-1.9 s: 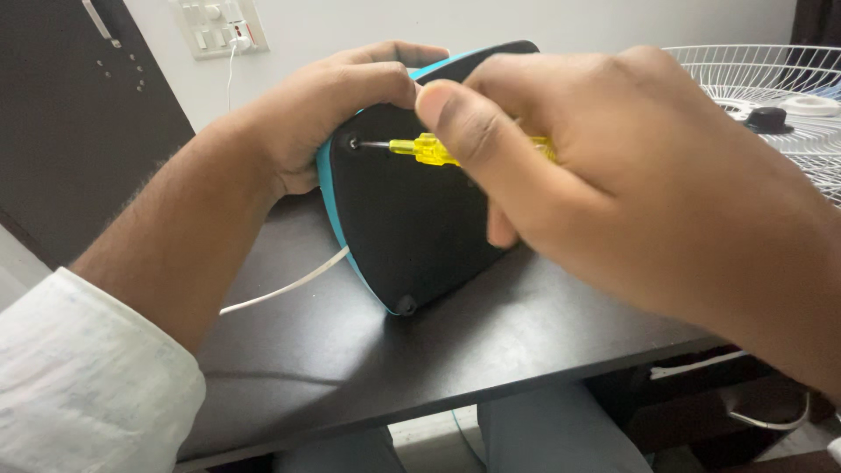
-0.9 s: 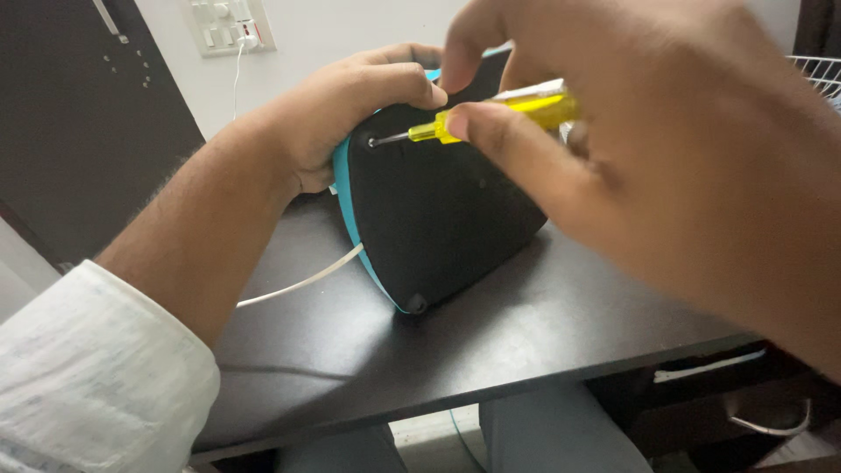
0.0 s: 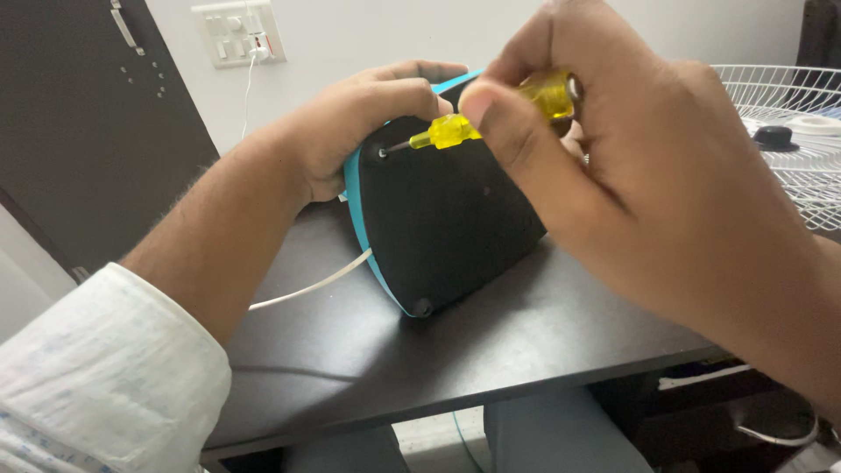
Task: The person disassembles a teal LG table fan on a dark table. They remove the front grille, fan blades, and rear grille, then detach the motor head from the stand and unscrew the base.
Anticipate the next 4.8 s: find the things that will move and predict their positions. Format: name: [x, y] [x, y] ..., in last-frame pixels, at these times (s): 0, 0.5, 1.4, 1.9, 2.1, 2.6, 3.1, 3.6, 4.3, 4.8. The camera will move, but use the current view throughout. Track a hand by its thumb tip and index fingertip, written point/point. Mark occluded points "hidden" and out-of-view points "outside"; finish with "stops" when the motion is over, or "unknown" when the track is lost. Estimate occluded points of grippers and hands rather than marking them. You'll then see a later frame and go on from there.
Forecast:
yellow screwdriver: [468, 124] [482, 144] [469, 149] [477, 132] [482, 132] [483, 128] [482, 130] [480, 128] [481, 139] [484, 116]
left hand: [441, 109]/[474, 82] [439, 114]/[468, 81] [437, 115]/[466, 83] [434, 116]/[464, 85] [436, 118]/[462, 85] [437, 114]/[466, 84] [436, 114]/[469, 83] [434, 116]/[463, 83] [438, 100]/[453, 77] [376, 176]/[393, 115]
right hand: [485, 100]/[509, 92] [508, 127]/[510, 94] [516, 161]/[487, 138] [519, 135]/[537, 89] [529, 133]/[526, 93] [540, 109]/[523, 78] [528, 120]/[522, 80] [513, 136]/[539, 61] [496, 155]/[511, 111] [507, 136]/[529, 61]

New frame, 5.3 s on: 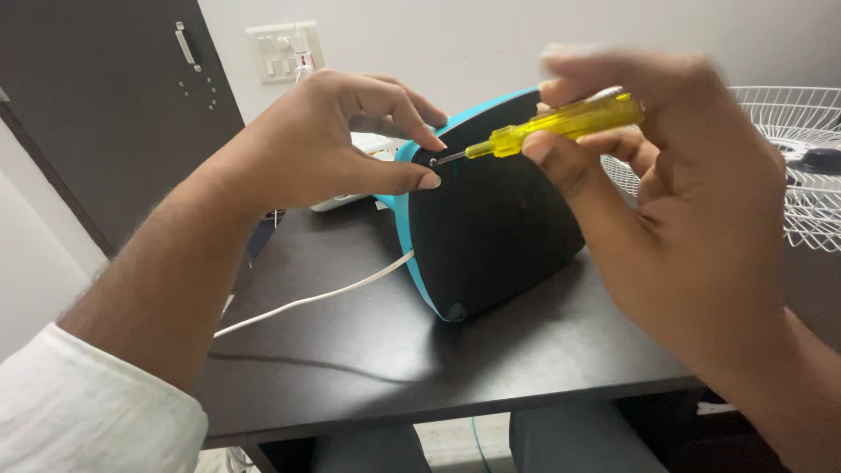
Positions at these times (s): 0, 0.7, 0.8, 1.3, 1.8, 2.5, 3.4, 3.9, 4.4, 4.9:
yellow screwdriver: [528, 135] [558, 143] [599, 146] [533, 183] [521, 206] [524, 204] [679, 201] [714, 241] [717, 243] [726, 243]
black rubber foot with screw: [428, 160] [429, 159] [429, 157] [439, 161] [434, 158] [445, 162] [631, 211] [681, 252] [684, 254] [688, 252]
left hand: [429, 185]/[428, 152] [431, 180]/[425, 151] [432, 178]/[427, 151] [437, 185]/[433, 149] [430, 178]/[445, 146] [437, 175]/[447, 143] [503, 107]/[491, 47] [528, 115]/[487, 84] [527, 142]/[488, 87] [522, 154]/[486, 86]
right hand: [537, 146]/[569, 75] [578, 134]/[608, 80] [619, 100]/[635, 72] [469, 177]/[457, 172] [450, 166]/[446, 172] [449, 173]/[454, 178] [631, 223]/[644, 215] [682, 264]/[697, 249] [683, 275]/[696, 252] [694, 275]/[704, 246]

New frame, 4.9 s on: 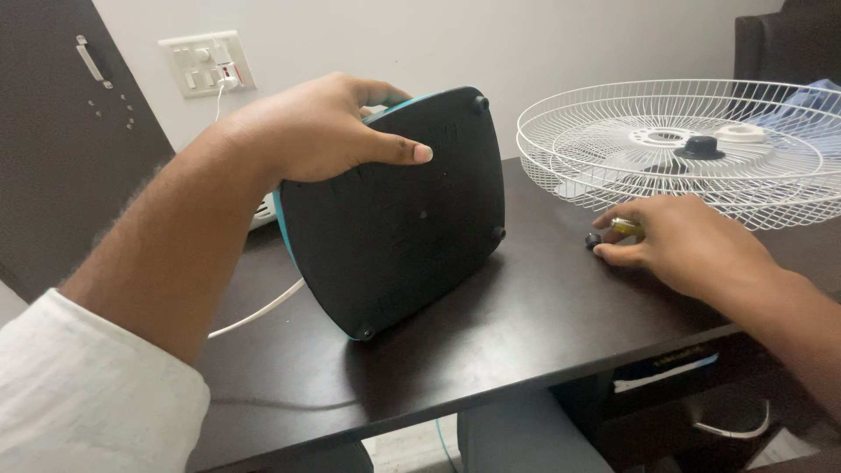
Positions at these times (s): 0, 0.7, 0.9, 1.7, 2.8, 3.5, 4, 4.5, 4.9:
yellow screwdriver: [626, 229] [602, 142] [563, 139] [526, 133] [516, 126] [529, 120] [530, 129] [523, 131] [523, 126]
teal table fan with black base plate: [396, 213] [366, 221] [353, 229] [356, 229] [358, 230] stops
left hand: [426, 164]/[391, 101] [383, 174]/[373, 107] [377, 171]/[355, 117] [401, 158]/[347, 111] [410, 162]/[378, 102] stops
right hand: [602, 261]/[610, 233] [620, 121]/[600, 143] [554, 140]/[562, 139] [536, 118]/[528, 123] [507, 139]/[515, 124] [552, 112]/[525, 116] [547, 110]/[500, 147] [524, 115]/[520, 152] [527, 146]/[525, 127]

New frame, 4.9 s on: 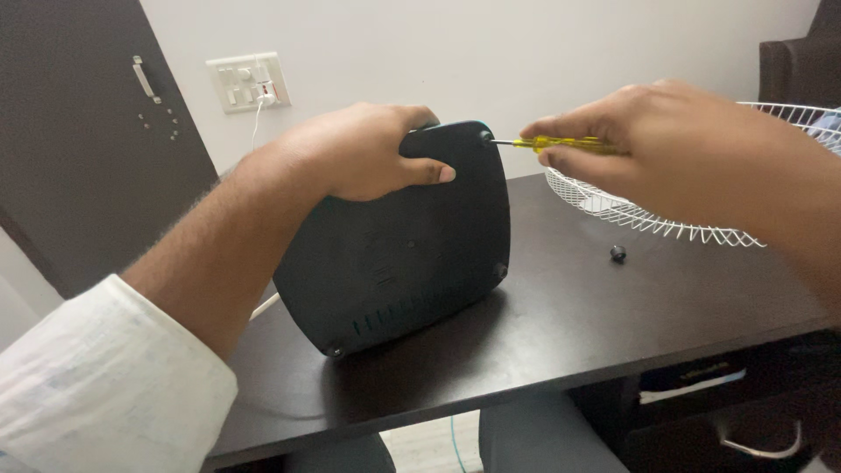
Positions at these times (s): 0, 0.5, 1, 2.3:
yellow screwdriver: [557, 143] [550, 148] [542, 144] [539, 158]
left hand: [444, 178]/[419, 117] [445, 182]/[411, 127] [500, 167]/[519, 140] [491, 160]/[507, 138]
right hand: [562, 163]/[559, 144] [559, 162]/[545, 142] [547, 151]/[559, 133] [546, 168]/[556, 199]

